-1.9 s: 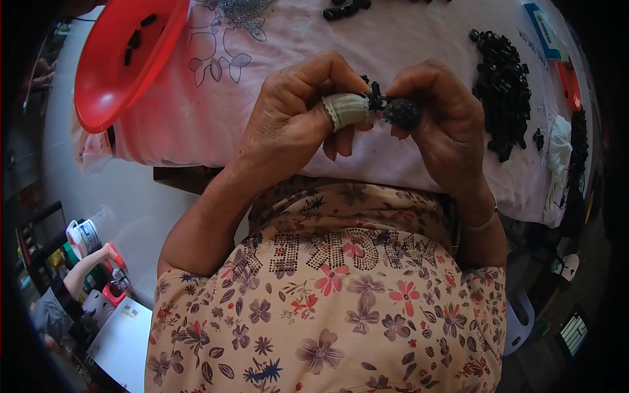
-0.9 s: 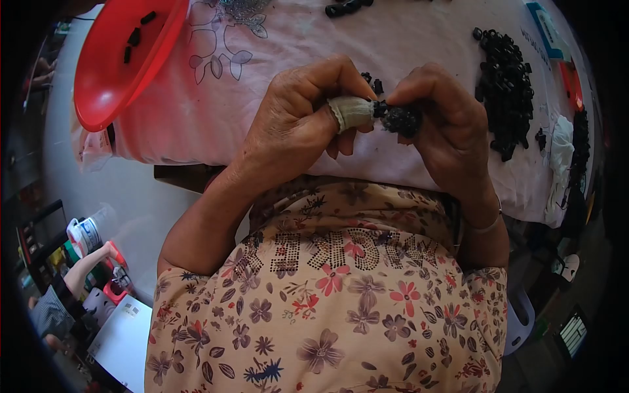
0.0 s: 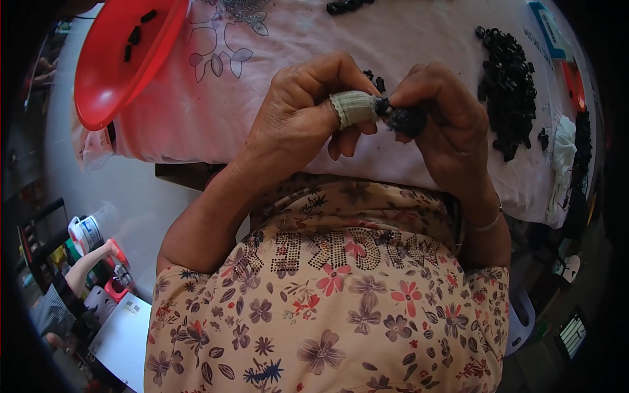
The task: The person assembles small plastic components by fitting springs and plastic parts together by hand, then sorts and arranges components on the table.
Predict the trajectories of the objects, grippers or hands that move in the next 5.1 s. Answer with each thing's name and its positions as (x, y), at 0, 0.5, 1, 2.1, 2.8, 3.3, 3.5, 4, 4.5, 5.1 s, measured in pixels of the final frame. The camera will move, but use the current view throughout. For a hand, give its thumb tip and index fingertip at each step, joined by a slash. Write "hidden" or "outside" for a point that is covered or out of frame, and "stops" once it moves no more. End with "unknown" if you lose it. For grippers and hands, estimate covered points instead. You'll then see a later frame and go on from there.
small black plastic component: (382, 106) (380, 105) (382, 106) (385, 110) (386, 110) (383, 117) (384, 126) (382, 106) (383, 110) (365, 97)
left hand: (369, 96)/(374, 94) (361, 100)/(370, 103) (362, 103)/(371, 107) (356, 114)/(371, 112) (355, 104)/(372, 109) (349, 110)/(374, 115) (348, 118)/(374, 121) (351, 104)/(374, 101) (349, 106)/(373, 104) (348, 107)/(362, 94)
right hand: (404, 114)/(401, 105) (403, 113)/(399, 99) (408, 113)/(402, 101) (417, 118)/(405, 112) (408, 116)/(407, 111) (400, 126)/(400, 115) (404, 130)/(401, 120) (402, 111)/(400, 107) (405, 116)/(399, 108) (430, 79)/(425, 69)

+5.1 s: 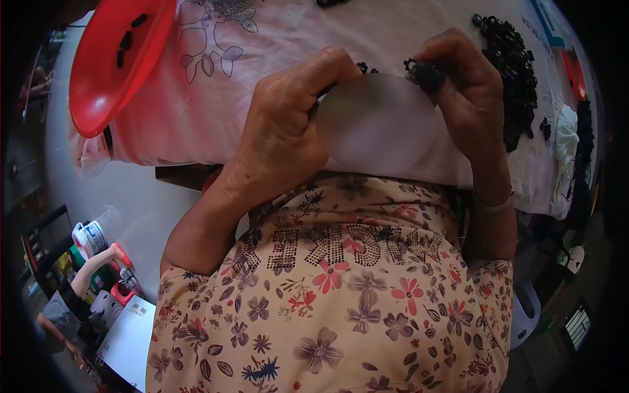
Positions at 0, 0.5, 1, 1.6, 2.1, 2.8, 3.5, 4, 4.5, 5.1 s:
small black plastic component: (359, 91) (344, 82) (358, 111) (372, 144) (388, 154) (328, 72) (316, 62) (304, 54) (293, 56) (283, 57)
left hand: (342, 101)/(356, 87) (319, 93)/(341, 75) (299, 87)/(327, 72) (358, 142)/(371, 136) (376, 152)/(386, 150) (316, 73)/(327, 68) (305, 60)/(310, 59) (291, 55)/(298, 52) (281, 57)/(290, 53) (270, 60)/(277, 57)
right hand: (426, 69)/(421, 59) (411, 63)/(403, 59) (393, 60)/(385, 57) (395, 58)/(392, 51) (395, 58)/(397, 51) (398, 48)/(396, 39) (398, 46)/(394, 39) (402, 44)/(392, 41) (408, 58)/(403, 37) (344, 79)/(329, 54)

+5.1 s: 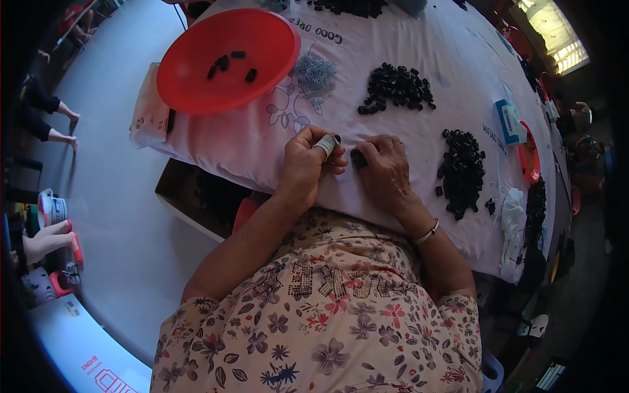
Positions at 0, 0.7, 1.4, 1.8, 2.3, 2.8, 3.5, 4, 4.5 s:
small black plastic component: (337, 139) (347, 147) (350, 148) (350, 153) (346, 153) (345, 153) (343, 155) stops
red plastic bowl: (228, 62) (224, 61) (214, 22) (215, 35) stops
left hand: (329, 137)/(333, 137) (339, 146)/(343, 145) (343, 150)/(345, 149) (342, 153)/(347, 152) (338, 154)/(342, 151) (336, 155)/(342, 151) (334, 157)/(340, 152) (331, 164)/(339, 153) (332, 165)/(338, 155)
right hand: (363, 164)/(361, 146) (280, 62)/(279, 71) (263, 20)/(257, 35) (279, 49)/(272, 59) (419, 66)/(415, 62) (420, 66)/(417, 63) (405, 55)/(400, 51) (427, 61)/(420, 56) (357, 106)/(352, 82)

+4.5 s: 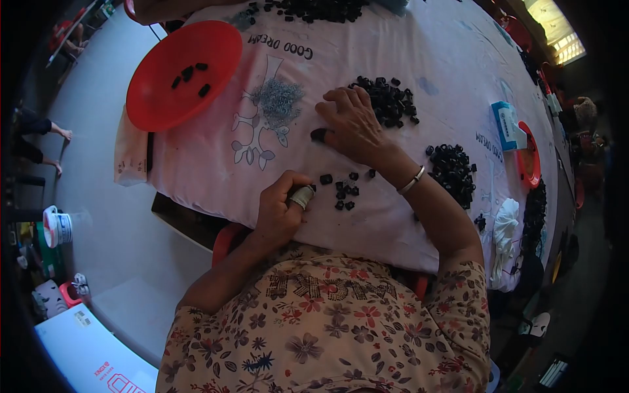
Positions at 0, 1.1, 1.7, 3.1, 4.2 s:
pile of black plastic parts: (383, 102) (401, 98) (402, 104) stops
left hand: (303, 194)/(309, 184) (303, 209)/(311, 193) (306, 193)/(314, 188) (310, 195)/(315, 189) (313, 202)/(314, 191)
right hand: (329, 129)/(322, 107) (345, 93)/(343, 83) (407, 159)/(414, 133) (441, 164)/(446, 152) (416, 21)/(398, 38)

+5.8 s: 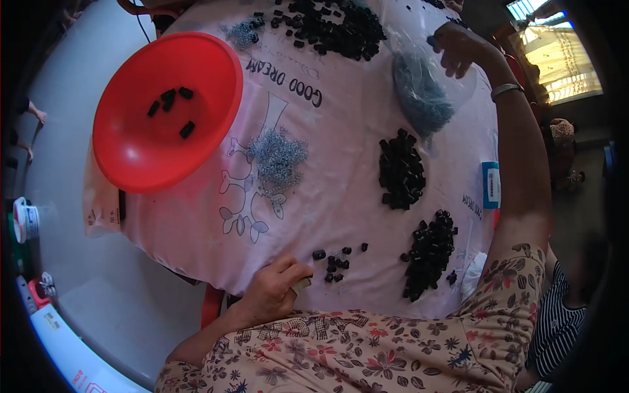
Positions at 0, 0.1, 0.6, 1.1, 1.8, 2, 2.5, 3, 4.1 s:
right hand: (439, 44)/(440, 51) (452, 72)/(454, 79) (420, 66)/(415, 59) (439, 53)/(429, 54) (422, 79)/(426, 71) (422, 80)/(427, 78) (424, 85)/(424, 87) (430, 88)/(428, 89) (426, 71)/(420, 70)

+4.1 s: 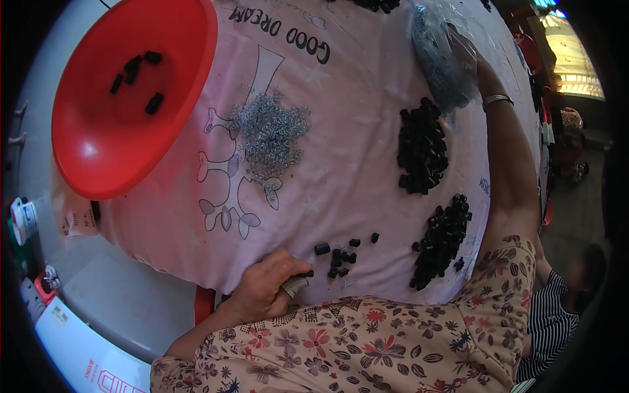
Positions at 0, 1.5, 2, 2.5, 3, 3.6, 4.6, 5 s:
handful of small metal springs: hidden (458, 39) (475, 46) (498, 62) (387, 24) (284, 83) stops
left hand: (285, 283)/(305, 266) (292, 283)/(309, 271) (292, 283)/(310, 272) (286, 286)/(307, 274) (289, 284)/(306, 278) (286, 285)/(306, 279) (285, 286)/(306, 273) (282, 285)/(303, 271)
right hand: (450, 35)/(443, 34) (451, 40)/(451, 28) (476, 41)/(464, 39) (506, 51)/(491, 44) (378, 5)/(363, 3) (299, 42)/(283, 14) (454, 41)/(453, 39) (428, 33)/(443, 31)

